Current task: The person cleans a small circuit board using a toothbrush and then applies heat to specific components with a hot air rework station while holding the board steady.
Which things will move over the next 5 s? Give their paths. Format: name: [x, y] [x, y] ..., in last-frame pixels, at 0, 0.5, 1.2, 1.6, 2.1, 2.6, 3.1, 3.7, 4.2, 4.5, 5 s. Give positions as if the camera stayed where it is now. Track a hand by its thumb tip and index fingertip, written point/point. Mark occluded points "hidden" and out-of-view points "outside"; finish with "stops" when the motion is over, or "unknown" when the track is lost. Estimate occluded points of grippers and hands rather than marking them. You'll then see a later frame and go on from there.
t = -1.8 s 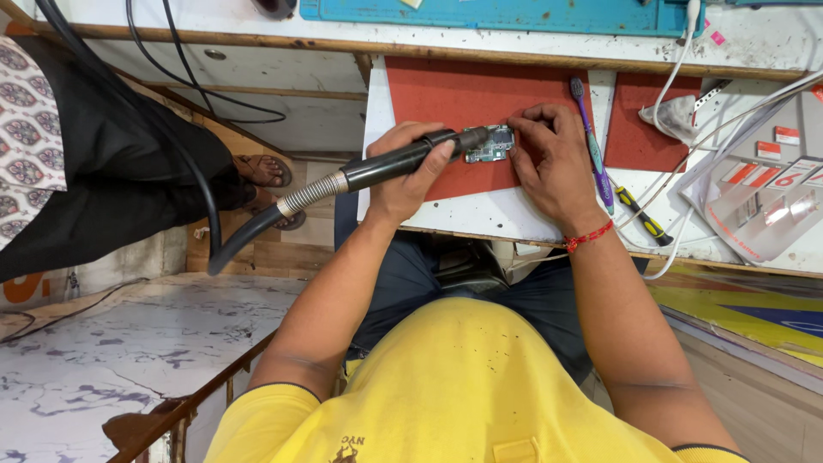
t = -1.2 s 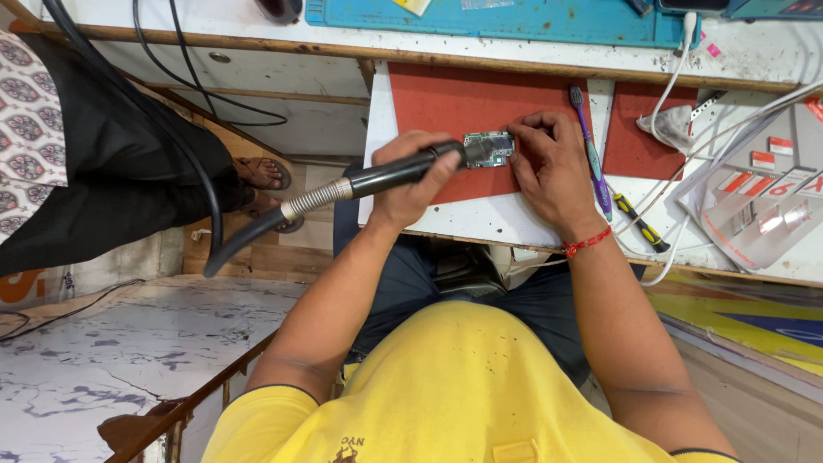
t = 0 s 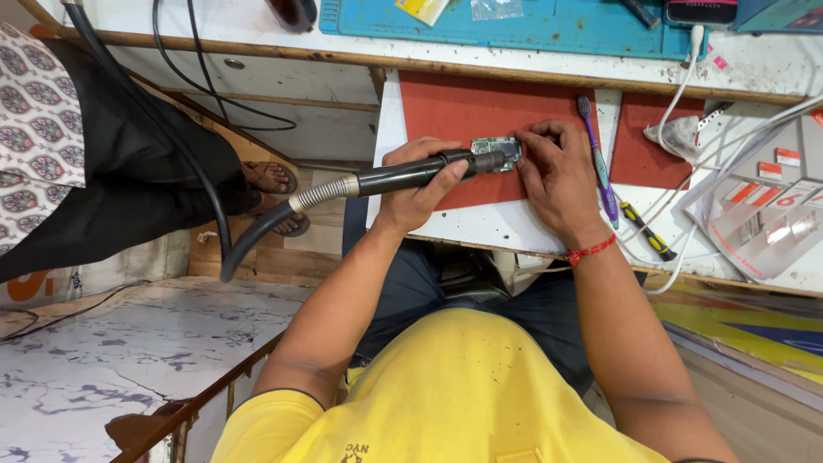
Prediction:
black hot air rework handpiece: [410, 175] [410, 172] [407, 169] [408, 172] [396, 164] [400, 164] [401, 165] [412, 177] [407, 167] [410, 173] [406, 166]

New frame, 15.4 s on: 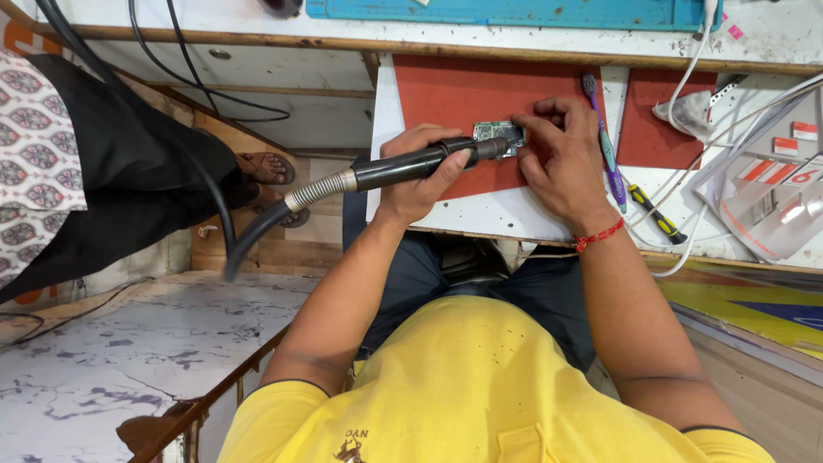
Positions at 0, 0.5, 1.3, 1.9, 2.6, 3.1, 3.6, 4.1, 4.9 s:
black hot air rework handpiece: [409, 166] [412, 165] [412, 164] [415, 162] [409, 152] [406, 152] [406, 139] [400, 149] [412, 160]
left hand: [462, 149]/[453, 132] [468, 153]/[459, 135] [466, 150]/[457, 129] [470, 149]/[461, 128] [464, 142]/[458, 128] [463, 136]/[463, 129] [447, 126]/[448, 123] [452, 126]/[452, 123] [455, 144]/[448, 130]
right hand: [526, 153]/[518, 121] [531, 145]/[526, 115] [532, 140]/[532, 112] [529, 140]/[526, 109] [535, 136]/[530, 109] [533, 141]/[529, 120] [524, 134]/[514, 117] [533, 129]/[525, 112] [529, 143]/[524, 112]

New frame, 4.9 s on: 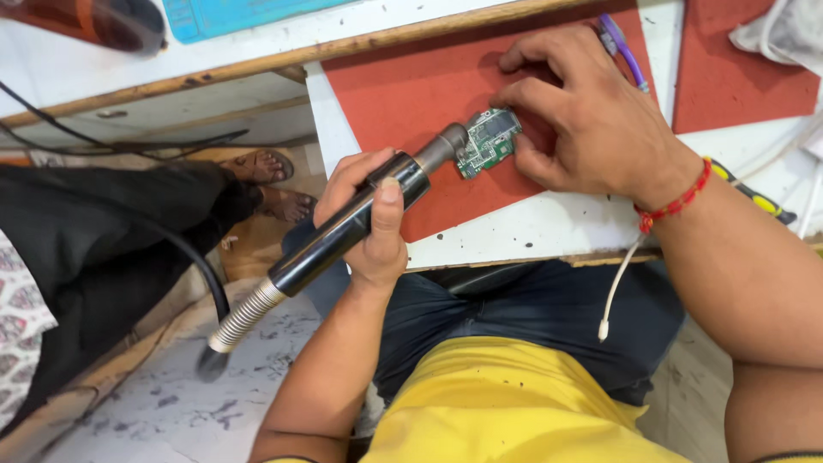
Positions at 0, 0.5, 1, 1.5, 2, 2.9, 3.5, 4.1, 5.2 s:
black hot air rework handpiece: [346, 225] [337, 231] [327, 233] [333, 233] [322, 233] [326, 231] [336, 223] [343, 233] [342, 232]
left hand: [401, 189]/[393, 160] [404, 189]/[399, 164] [386, 187]/[389, 163] [389, 182]/[393, 169] [380, 184]/[385, 163] [393, 186]/[388, 163] [397, 178]/[391, 158] [397, 179]/[391, 163] [402, 184]/[393, 160]
right hand: [523, 144]/[504, 103] [521, 145]/[504, 103] [518, 143]/[495, 105] [517, 142]/[492, 108] [522, 143]/[497, 109] [511, 141]/[488, 104] stops

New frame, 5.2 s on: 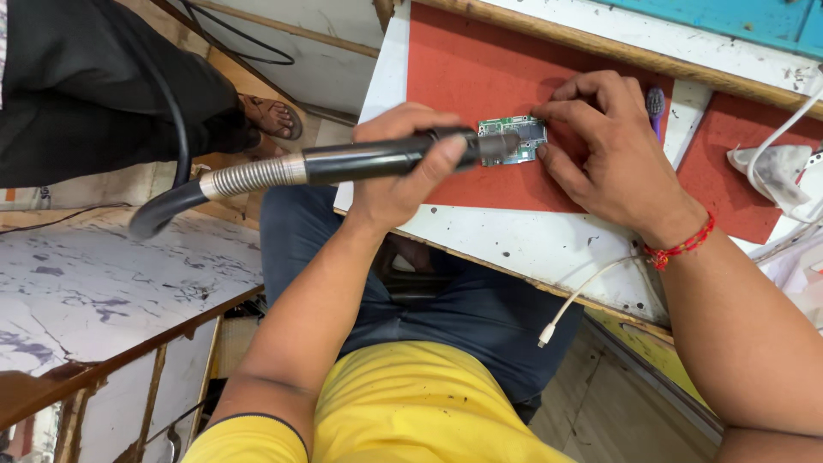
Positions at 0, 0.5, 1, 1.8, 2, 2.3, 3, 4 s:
black hot air rework handpiece: [379, 158] [374, 149] [369, 147] [378, 160] [377, 159] [367, 147] [369, 147] [375, 151]

